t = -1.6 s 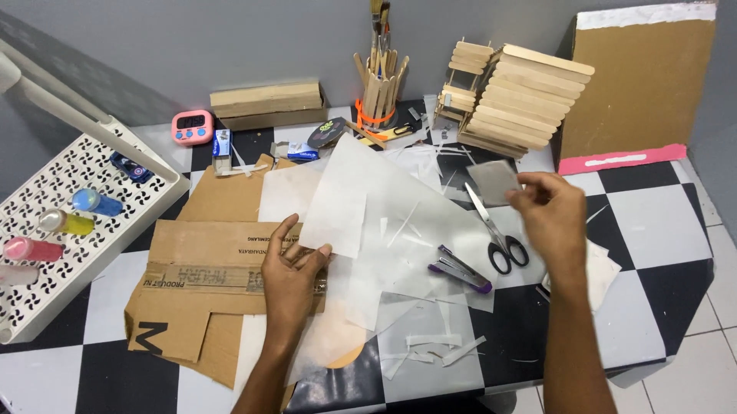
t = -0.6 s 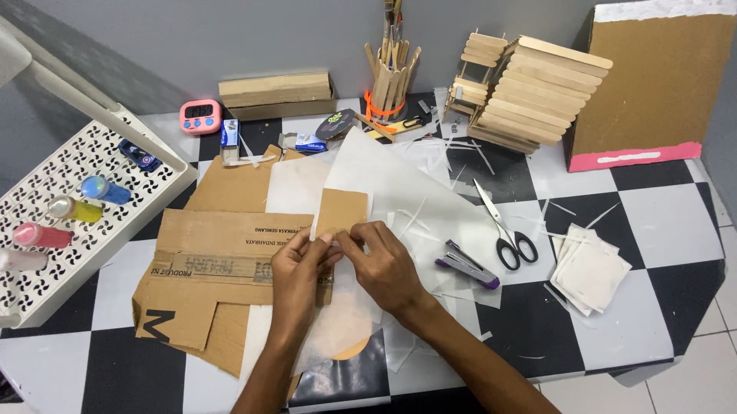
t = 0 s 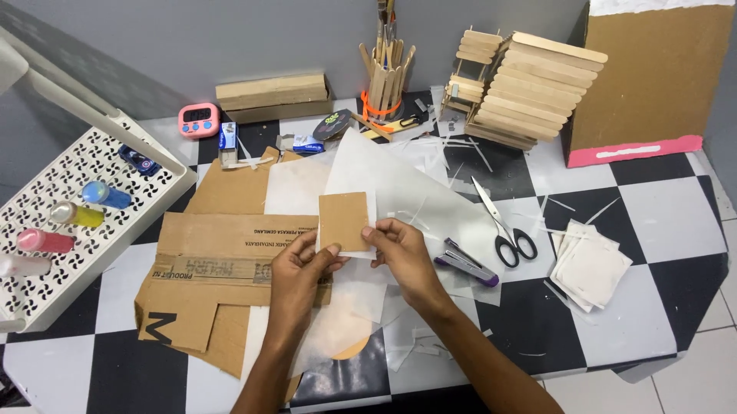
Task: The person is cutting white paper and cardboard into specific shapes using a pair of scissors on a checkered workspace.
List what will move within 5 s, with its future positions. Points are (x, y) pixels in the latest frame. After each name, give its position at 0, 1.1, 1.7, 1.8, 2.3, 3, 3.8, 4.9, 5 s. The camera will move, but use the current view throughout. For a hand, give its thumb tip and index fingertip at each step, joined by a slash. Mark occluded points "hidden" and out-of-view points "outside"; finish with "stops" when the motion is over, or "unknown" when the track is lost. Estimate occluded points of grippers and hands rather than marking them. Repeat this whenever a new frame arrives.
small brown cardboard square: (343, 221) (343, 229) (343, 230) (343, 230) (336, 238) (334, 237) stops
small white paper square: (371, 223) (365, 235) (366, 237) (365, 237) (357, 247) stops
large translucent white paper sheet: (401, 198) (399, 202) (400, 204) (399, 204) (398, 210) stops
black-handled scissors: (503, 228) (503, 228) (503, 228) (503, 228) (503, 228) (503, 228) (502, 224) (438, 258) (438, 257)
left hand: (337, 248)/(328, 228) (335, 235)/(331, 228) (333, 234)/(330, 231) (334, 234)/(330, 229) (324, 227)/(332, 220) (322, 232)/(323, 217) (319, 233)/(318, 217) (311, 231)/(313, 212) (312, 232)/(313, 212)
right hand: (363, 228)/(364, 232) (357, 242)/(357, 237) (357, 245)/(357, 240) (356, 246)/(355, 240) (349, 252)/(348, 250) (433, 235)/(428, 226) (510, 250)/(512, 230) (463, 286)/(434, 274) (469, 285)/(433, 275)

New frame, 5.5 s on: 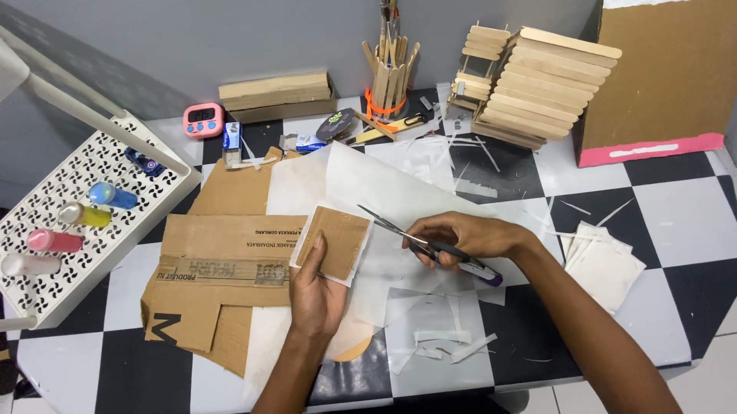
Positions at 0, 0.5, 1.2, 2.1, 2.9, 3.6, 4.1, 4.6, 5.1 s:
small brown cardboard square: (333, 243) (334, 242) (336, 243) (339, 247) (344, 249) (349, 252) (373, 246) hidden hidden
small white paper square: (356, 252) (357, 251) (358, 254) (361, 258) (323, 237) (325, 240) (351, 234) (376, 241) (379, 250)
large translucent white paper sheet: (396, 208) (397, 207) (396, 207) (397, 205) (405, 195) stops
black-handled scissors: (417, 240) (412, 234) (410, 232) (404, 235) (397, 230) (428, 223) stops
left hand: (315, 236)/(316, 215) (318, 237)/(318, 216) (319, 237)/(319, 216) (324, 240)/(323, 219) (333, 243)/(332, 220) (336, 245)/(336, 222) (354, 255)/(348, 216) (380, 271)/(380, 255) (383, 283)/(385, 275)
right hand: (437, 261)/(408, 253) (429, 256)/(400, 243) (432, 261)/(406, 244) (410, 263)/(393, 239) (405, 260)/(393, 237) (401, 240)/(390, 225) (398, 251)/(400, 247) (418, 265)/(410, 272) (411, 267)/(410, 255)

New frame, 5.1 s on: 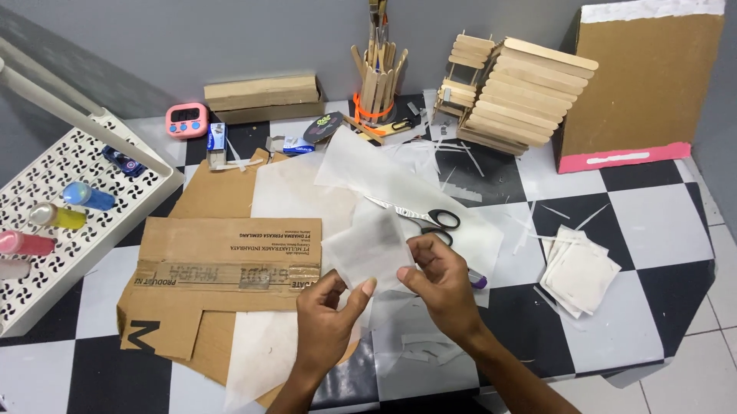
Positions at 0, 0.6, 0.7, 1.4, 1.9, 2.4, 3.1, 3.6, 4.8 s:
small white paper square: (368, 251) (371, 254) (359, 247) (354, 237) (376, 245) (394, 248) (399, 251) (381, 266) (347, 236)
purple stapler: (476, 279) (476, 279) (467, 277) (422, 263) (413, 301) (423, 299) (427, 300) (461, 240) (412, 279)
left hand: (372, 284)/(373, 276) (376, 283)/(362, 309) (365, 280)/(358, 303) (365, 264)/(342, 302) (378, 274)/(355, 309) (396, 278)/(393, 305) (402, 280)/(404, 307) (359, 274)/(362, 276) (368, 261)/(367, 263)
right hand: (399, 268)/(399, 256) (403, 269)/(405, 261) (425, 249)/(417, 245) (419, 285)/(418, 261) (416, 288)/(403, 303) (413, 289)/(405, 283) (412, 284)/(408, 295) (429, 257)/(437, 234) (403, 267)/(393, 259)

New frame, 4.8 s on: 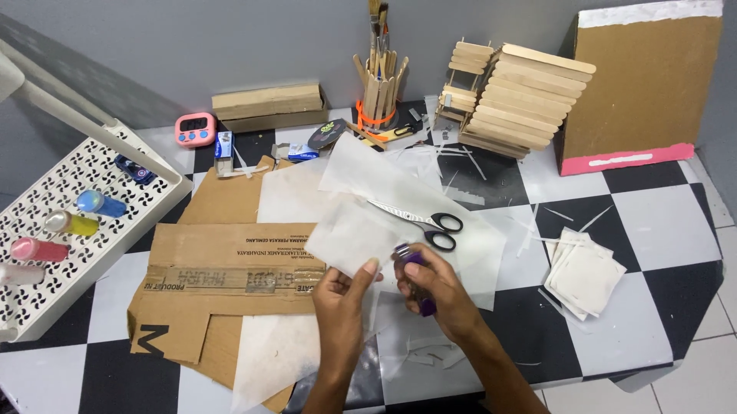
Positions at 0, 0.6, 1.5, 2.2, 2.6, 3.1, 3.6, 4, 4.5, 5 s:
small white paper square: (351, 239) (372, 216) (374, 206) (362, 215) (365, 221) (364, 226) (359, 224) (361, 220) (353, 213) (372, 220)
purple stapler: (413, 277) (408, 263) (401, 261) (413, 240) (410, 247) (410, 250) (419, 246) (413, 244) (398, 264) (401, 263)
left hand: (373, 263)/(371, 266) (379, 242)/(378, 247) (372, 237)/(373, 247) (382, 235)/(377, 235) (377, 237)/(375, 245) (375, 240)/(377, 246) (377, 229)/(377, 229) (378, 236)/(377, 237) (366, 235)/(352, 223) (369, 252)/(363, 252)
right hand: (407, 269)/(397, 262) (398, 234)/(388, 254) (391, 228)/(386, 248) (384, 232)/(399, 214) (377, 244)/(391, 225) (379, 251)/(391, 229) (388, 242)/(397, 224) (381, 239)/(392, 225) (395, 238)/(375, 242) (393, 235)/(390, 254)

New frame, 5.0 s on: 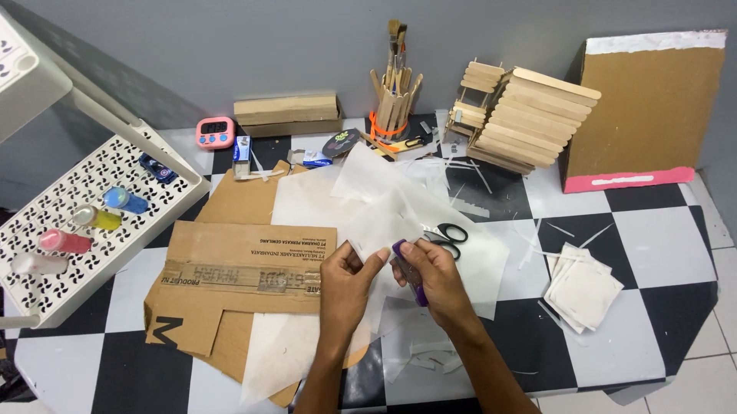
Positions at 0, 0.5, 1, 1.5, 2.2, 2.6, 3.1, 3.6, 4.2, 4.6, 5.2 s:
small white paper square: (382, 228) (381, 231) (383, 233) (386, 232) (389, 237) (381, 232) (366, 237) (375, 250) (387, 244) (381, 236) (395, 238)
purple stapler: (410, 270) (409, 273) (412, 276) (412, 276) (414, 292) (409, 280) (425, 264) (428, 248) (434, 262) (418, 281) (424, 282)
left hand: (379, 258)/(372, 258) (383, 250)/(364, 278) (385, 251)/(361, 282) (387, 248)/(365, 278) (400, 249)/(391, 263) (374, 241)/(356, 278) (374, 249)/(373, 243) (377, 252)/(381, 242) (404, 260)/(405, 263) (390, 258)/(381, 271) (396, 263)/(390, 267)
right hand: (403, 243)/(399, 262) (400, 248)/(400, 269) (405, 251)/(404, 270) (406, 250)/(402, 265) (399, 252)/(400, 276) (405, 253)/(395, 269) (434, 237)/(414, 235) (403, 265)/(409, 234) (406, 252)/(423, 229) (409, 261)/(405, 270) (408, 264)/(406, 270)

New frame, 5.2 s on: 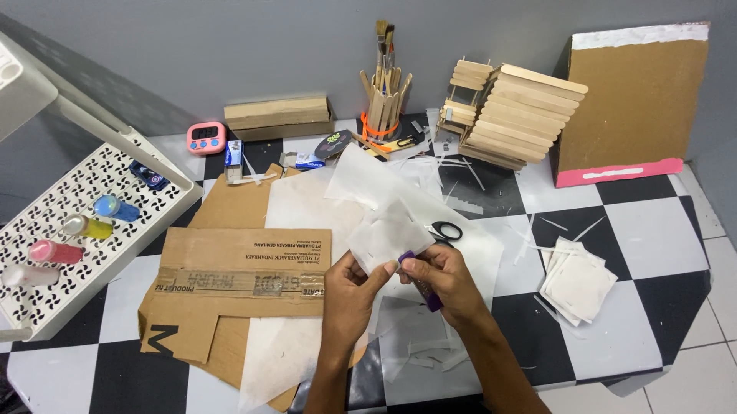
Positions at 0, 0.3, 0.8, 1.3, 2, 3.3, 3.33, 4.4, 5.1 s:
small white paper square: (390, 237) (390, 236) (394, 239) (397, 242) (332, 241) (337, 235) (337, 235) (342, 239) (358, 243)
black-handled scissors: (436, 232) (436, 232) (436, 232) (436, 232) (436, 232) (408, 278) (404, 285) (393, 285) (401, 278)
purple stapler: (420, 279) (420, 279) (421, 278) (423, 278) (478, 233) (489, 254) stops
left hand: (392, 262)/(386, 266) (391, 260)/(388, 263) (393, 261)/(387, 273) (391, 261)/(394, 260) (358, 258)/(350, 244) (368, 255)/(348, 239) (370, 255)/(349, 239) (375, 256)/(361, 246) (390, 264)/(378, 256)
right hand: (404, 262)/(403, 268) (402, 260)/(401, 268) (404, 261)/(408, 272) (405, 260)/(405, 267) (459, 243)/(468, 216) (406, 322)/(397, 282) (404, 324)/(394, 285) (390, 320)/(385, 288) (394, 309)/(388, 277)

